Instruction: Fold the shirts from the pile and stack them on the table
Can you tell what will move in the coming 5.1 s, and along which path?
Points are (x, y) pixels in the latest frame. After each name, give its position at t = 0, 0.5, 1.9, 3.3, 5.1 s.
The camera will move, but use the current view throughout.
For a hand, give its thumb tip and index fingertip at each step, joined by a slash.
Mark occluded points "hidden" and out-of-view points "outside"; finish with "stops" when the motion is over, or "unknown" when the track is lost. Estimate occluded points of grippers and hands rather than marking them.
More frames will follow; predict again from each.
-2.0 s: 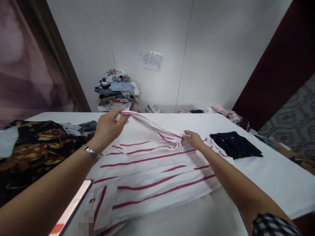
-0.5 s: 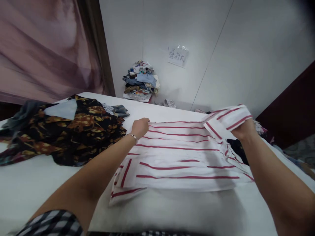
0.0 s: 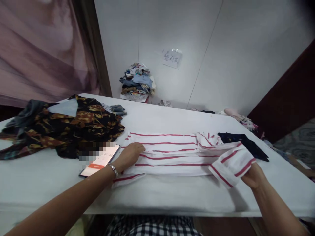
white shirt with red stripes: (180, 154) (174, 153) (169, 155) (170, 154) (177, 155)
left hand: (138, 151)/(145, 152) (150, 156)/(152, 154) (153, 147)/(149, 147) unknown

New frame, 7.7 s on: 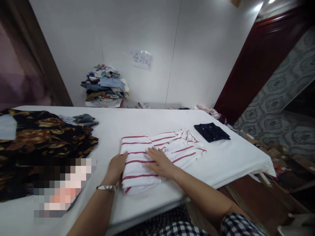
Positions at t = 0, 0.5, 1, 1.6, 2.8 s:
white shirt with red stripes: (160, 156) (165, 154) (174, 151) (174, 153) (161, 158)
left hand: (128, 152)/(129, 157) (139, 138)/(142, 141) (160, 146)/(158, 142) (167, 136)/(165, 131) (140, 175)/(140, 173)
right hand: (146, 167)/(143, 156) (166, 149)/(159, 145) (182, 153)/(180, 143) (199, 160)/(199, 160) (187, 172)/(178, 168)

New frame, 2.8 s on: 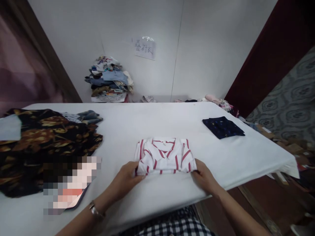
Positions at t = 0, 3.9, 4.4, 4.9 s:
white shirt with red stripes: (165, 157) (222, 125) hidden hidden
right hand: (194, 172)/(184, 167) (232, 123)/(237, 123) unknown

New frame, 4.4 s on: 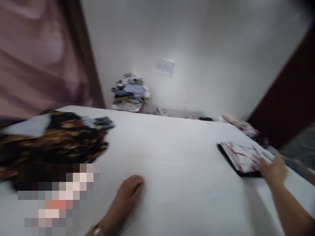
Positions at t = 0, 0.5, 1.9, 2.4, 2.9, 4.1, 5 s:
black shirt with gold flowers: (54, 144) (54, 144) (57, 152) (108, 121) (141, 161) (161, 178) (162, 174)
left hand: (142, 185)/(144, 188) (142, 191)/(144, 194) (13, 131)/(3, 130) (137, 116)/(141, 117) (157, 185)/(162, 171) (144, 148)/(143, 143) (130, 164)/(130, 165)

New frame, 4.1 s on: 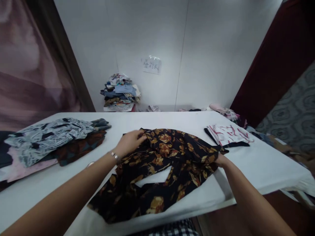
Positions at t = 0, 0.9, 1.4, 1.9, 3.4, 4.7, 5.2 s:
black shirt with gold flowers: (162, 161) (162, 156) (163, 155) (163, 154) (165, 155) (159, 165) (158, 165)
left hand: (145, 137)/(144, 134) (135, 153)/(135, 154) (150, 144)/(149, 141) (154, 120)/(153, 117) (132, 167)/(134, 165) unknown
right hand: (202, 153)/(201, 152) (202, 132)/(201, 131) (193, 151)/(191, 142) (196, 150)/(194, 146) (259, 175)/(252, 164) (241, 157)/(233, 157) (216, 151)/(213, 148)

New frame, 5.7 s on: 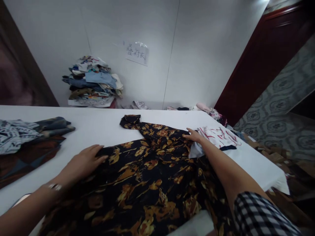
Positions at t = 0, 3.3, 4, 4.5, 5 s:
black shirt with gold flowers: (145, 177) (131, 153) (138, 156) (141, 167) (142, 161)
left hand: (106, 155)/(103, 149) (87, 154)/(83, 153) unknown
right hand: (186, 137)/(186, 130) (178, 125)/(178, 122) (204, 145)/(202, 144) (203, 157)/(204, 158) (203, 153)/(202, 156)

